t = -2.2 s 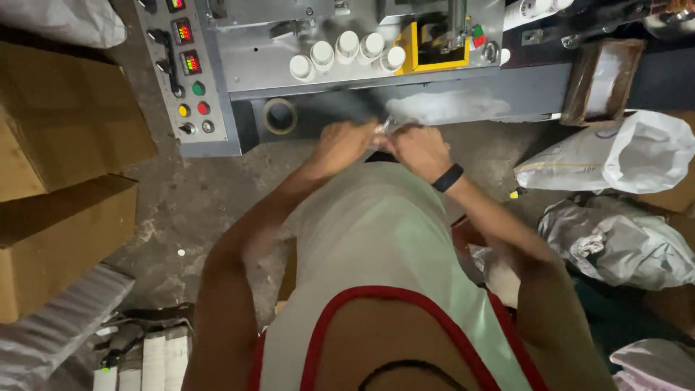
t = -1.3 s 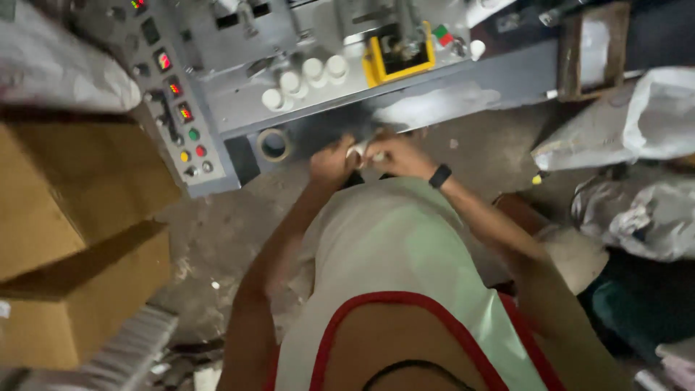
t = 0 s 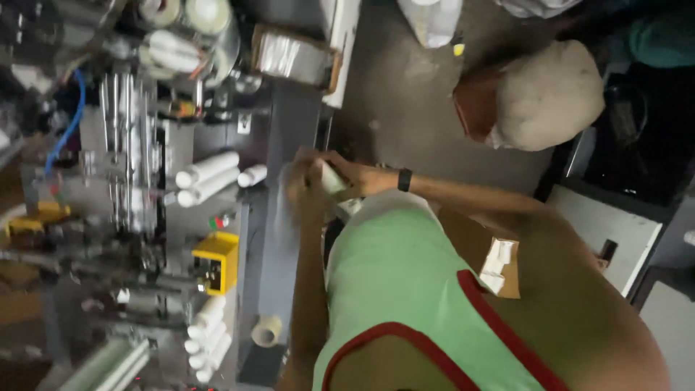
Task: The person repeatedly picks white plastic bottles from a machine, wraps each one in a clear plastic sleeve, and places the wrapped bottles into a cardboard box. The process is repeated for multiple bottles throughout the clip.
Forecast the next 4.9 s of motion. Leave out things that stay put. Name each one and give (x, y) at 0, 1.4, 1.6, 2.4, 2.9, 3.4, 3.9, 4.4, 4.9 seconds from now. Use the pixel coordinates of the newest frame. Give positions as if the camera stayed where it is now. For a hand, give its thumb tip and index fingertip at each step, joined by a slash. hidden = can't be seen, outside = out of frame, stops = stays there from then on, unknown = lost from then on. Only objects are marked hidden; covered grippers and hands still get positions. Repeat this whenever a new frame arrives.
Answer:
bunch of clear plastic sleeves: hidden (299, 107) (321, 144) (373, 163) (389, 179) (377, 207) (379, 182) (356, 207) (333, 232)
left hand: (313, 165)/(311, 158) (301, 131)/(301, 124) (303, 127)/(307, 119) (375, 182)/(377, 170) (397, 178)/(394, 177) (371, 214)/(370, 209) (378, 211)/(374, 197) (289, 299)/(291, 291) (317, 287)/(332, 283)
right hand: (335, 201)/(313, 155) (323, 114)/(311, 116) (335, 140)/(328, 125) (392, 174)/(395, 158) (390, 210)/(405, 181) (385, 238)/(390, 205) (396, 182)/(375, 159) (383, 189)/(363, 182) (323, 226)/(311, 212)

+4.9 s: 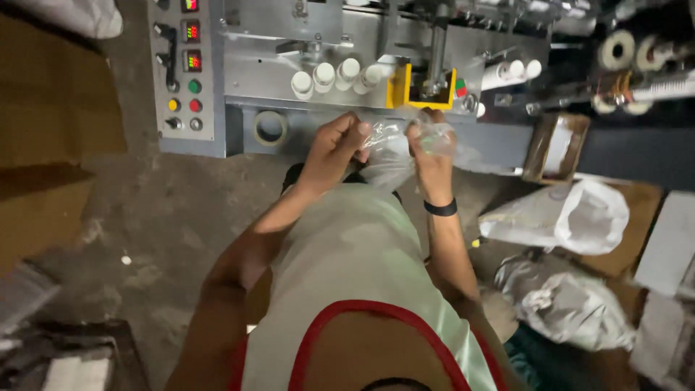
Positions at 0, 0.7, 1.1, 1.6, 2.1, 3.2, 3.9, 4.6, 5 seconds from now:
white paper cup stack: (369, 79) (369, 79) (369, 79) (330, 67) (377, 40) hidden hidden hidden hidden
bunch of clear plastic sleeves: (418, 143) (338, 153) (325, 134) (374, 156) (342, 133) (457, 192) (412, 142) (362, 118) (318, 129)
clear plastic sleeve: hidden (312, 130) (324, 121) (351, 95) (344, 106) hidden hidden hidden hidden
left hand: (365, 127)/(360, 143) (308, 123)/(302, 130) (319, 125)/(318, 120) (341, 113)/(343, 105) (333, 95)/(350, 88) (406, 176)/(416, 162) (250, 87)/(257, 113) (266, 116)/(254, 121) (248, 87)/(243, 85)
right hand: (410, 131)/(418, 117) (330, 155)/(322, 153) (340, 138)/(333, 131) (349, 120)/(359, 81) (341, 105)/(341, 85) (454, 201)/(465, 179) (413, 164)/(411, 150) (343, 130)/(346, 112) (312, 117)/(310, 112)

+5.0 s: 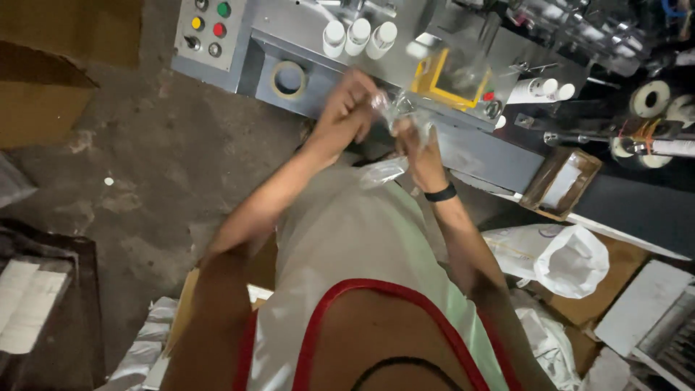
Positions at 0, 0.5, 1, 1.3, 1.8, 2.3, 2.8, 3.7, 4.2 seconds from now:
white paper cup stack: (381, 39) (388, 37) (343, 154) (366, 119) (443, 169) hidden hidden hidden hidden
white paper cup stack: (358, 36) (358, 36) (358, 36) (358, 36) (358, 36) (358, 36) (358, 36) (358, 36) (288, 7)
bunch of clear plastic sleeves: (402, 147) (422, 39) (395, 146) (409, 113) (428, 189) (430, 195) (392, 166) (339, 107) outside
clear plastic sleeve: (391, 108) (399, 39) (340, 158) (367, 110) (440, 167) hidden hidden hidden hidden
clear plastic sleeve: hidden hidden hidden hidden hidden hidden hidden (302, 76) outside
left hand: (377, 100)/(372, 97) (385, 61)/(396, 41) (353, 133)/(354, 119) (367, 109)/(371, 94) (412, 174)/(421, 166) (439, 183)/(439, 178) (386, 154)/(384, 148) (273, 53)/(267, 53) (292, 38)/(302, 15)
right hand: (400, 135)/(397, 129) (413, 57)/(412, 33) (353, 157)/(338, 143) (398, 108)/(395, 96) (431, 200)/(438, 182) (432, 202)/(447, 180) (375, 167)/(399, 153) (331, 99)/(325, 97) (315, 10)/outside

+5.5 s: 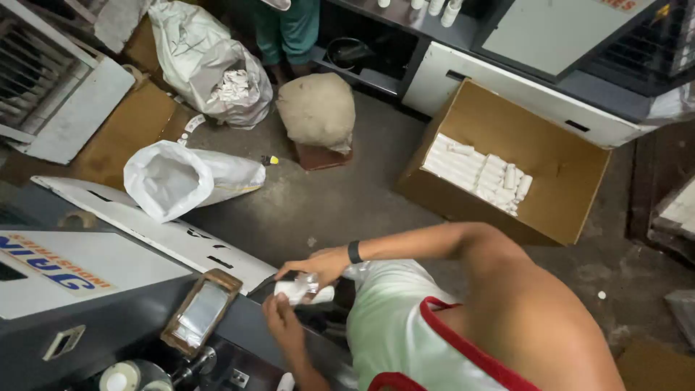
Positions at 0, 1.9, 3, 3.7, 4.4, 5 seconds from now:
white paper cup stack: hidden hidden (291, 325) (312, 329) (328, 356) (328, 356)
small bunch of paper cups: hidden hidden hidden (342, 291) (307, 305) (318, 288)
bunch of clear plastic sleeves: (353, 268) hidden (265, 295) (298, 307) (284, 326) (308, 323)
left hand: (280, 295)/(284, 296) (383, 280)/(408, 290) (319, 313)/(314, 308) (340, 295)/(343, 292) (315, 316)/(308, 305) (326, 301)/(322, 288)

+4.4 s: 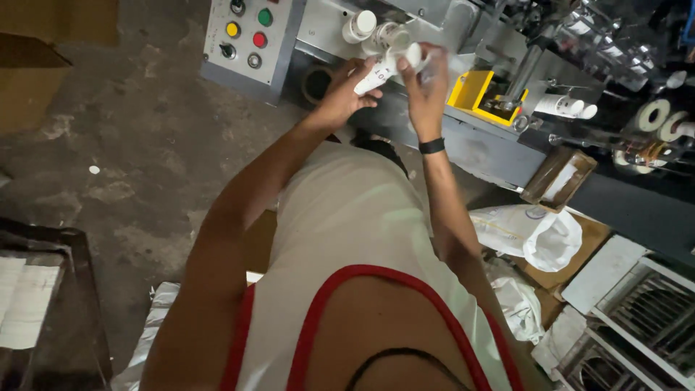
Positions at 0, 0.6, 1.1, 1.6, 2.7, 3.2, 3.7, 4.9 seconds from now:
small bunch of paper cups: (378, 75) (358, 86) (382, 83) (382, 88) hidden hidden hidden hidden
short white paper cup stack: hidden hidden hidden hidden (448, 129) (529, 137) (500, 148) (557, 82)
long white paper cup stack: (559, 105) (559, 105) (559, 105) (559, 105) (559, 105) (559, 105) hidden (455, 163)
bunch of clear plastic sleeves: (427, 70) (378, 57) (394, 59) (431, 76) (446, 156) hidden hidden (530, 161)
left hand: (368, 64)/(372, 67) (347, 75)/(348, 81) (383, 74)/(376, 63) (371, 75)/(376, 81) (381, 160)/(377, 159) (404, 164)/(402, 155) (516, 164)/(522, 135) (477, 125)/(482, 100)
right hand: (406, 59)/(419, 50) (393, 52)/(373, 25) (397, 57)/(390, 27) (405, 79)/(422, 65) (440, 137)/(449, 122) (505, 134)/(524, 121) (471, 139)/(484, 125) (519, 138)/(520, 98)

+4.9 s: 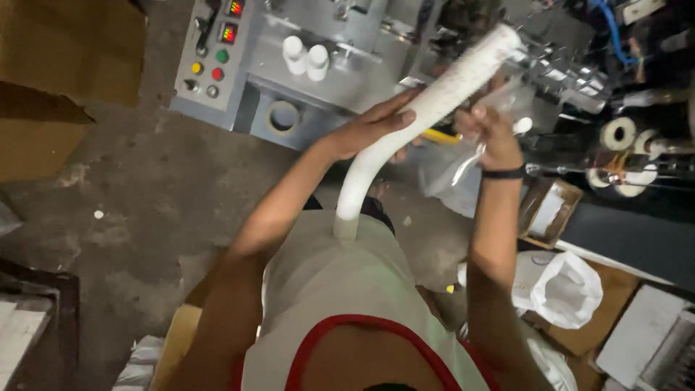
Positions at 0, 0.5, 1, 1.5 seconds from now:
short white paper cup stack: (482, 59) (435, 67) (380, 68) (358, 69)
long white paper cup stack: (380, 152) (335, 145) (330, 141) (358, 140)
bunch of clear plastic sleeves: (472, 147) (420, 112) (388, 91) (398, 156)
left hand: (409, 114)/(423, 92) (366, 101)/(359, 79) (351, 104)/(338, 77) (341, 134)/(367, 143)
right hand: (455, 122)/(452, 82) (410, 83)/(449, 65) (377, 87)/(395, 70) (387, 124)/(385, 93)

